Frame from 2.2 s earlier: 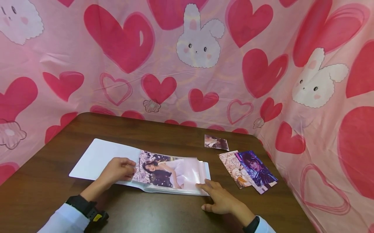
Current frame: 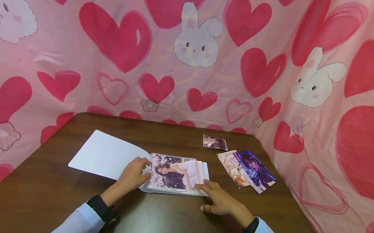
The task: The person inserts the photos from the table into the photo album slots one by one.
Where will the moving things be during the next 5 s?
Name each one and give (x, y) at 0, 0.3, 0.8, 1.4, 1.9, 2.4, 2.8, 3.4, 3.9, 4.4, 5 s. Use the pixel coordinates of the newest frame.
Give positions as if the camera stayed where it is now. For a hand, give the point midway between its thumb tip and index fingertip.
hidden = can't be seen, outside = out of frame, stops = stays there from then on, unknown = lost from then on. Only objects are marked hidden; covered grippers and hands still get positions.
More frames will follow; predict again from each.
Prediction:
photo of woman in white dress with blossoms: (173, 173) (173, 173) (173, 173) (173, 173) (173, 173) (173, 173) (172, 174) (172, 173) (172, 168) (171, 163) (164, 155)
left hand: (147, 172) (153, 185) (151, 188) (150, 188) (151, 187) (150, 186) (150, 187) (150, 184) (151, 181) (151, 178) (148, 171)

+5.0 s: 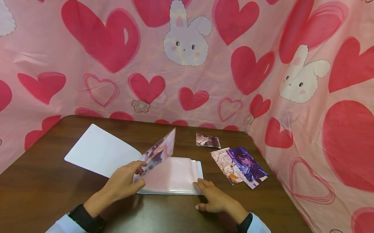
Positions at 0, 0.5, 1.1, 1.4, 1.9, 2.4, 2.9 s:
photo of woman in white dress with blossoms: (157, 156) (148, 149) (142, 149) (139, 151) (134, 152) (122, 152) (115, 153)
left hand: (141, 174) (139, 165) (133, 159) (129, 153) (122, 150) (103, 147) (92, 149)

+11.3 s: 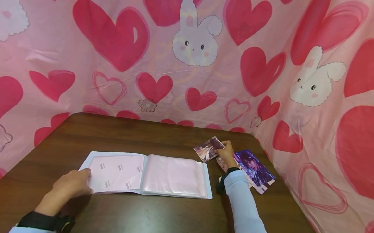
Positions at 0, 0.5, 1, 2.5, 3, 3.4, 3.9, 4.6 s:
small photo of figure in peach robe: (209, 150) (209, 144) (203, 145) (177, 176) (175, 168) (174, 162) stops
right hand: (217, 148) (217, 142) (212, 141) (182, 160) (185, 161) (182, 170) (185, 167) (186, 165)

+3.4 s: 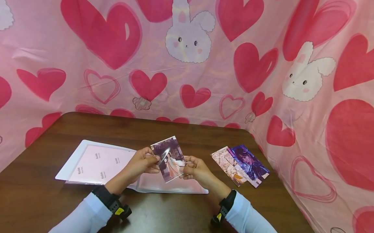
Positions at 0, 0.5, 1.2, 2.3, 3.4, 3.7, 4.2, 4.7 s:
small photo of figure in peach robe: (169, 159) (170, 157) (171, 160) (155, 168) (150, 171) (148, 172) (144, 173) (140, 174)
left hand: (154, 159) (154, 162) (124, 179) (112, 183) stops
right hand: (178, 167) (180, 164) (181, 162) (164, 168) (162, 165) (162, 166) (158, 165) (156, 170)

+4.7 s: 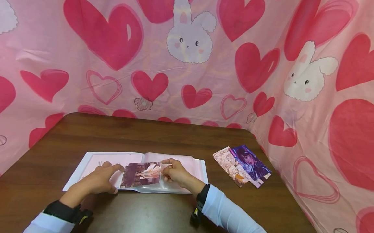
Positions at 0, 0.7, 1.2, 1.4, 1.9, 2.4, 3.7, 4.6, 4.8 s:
small photo of figure in peach robe: (141, 174) (131, 174) (125, 171) (123, 170) (120, 170) (120, 170) (117, 168) stops
left hand: (117, 184) (115, 185) (115, 185) (114, 185) (115, 186) (115, 186) (116, 185) (139, 185) (144, 189)
right hand: (157, 169) (150, 172) (145, 168) (144, 166) (138, 166) (142, 167) (180, 181) stops

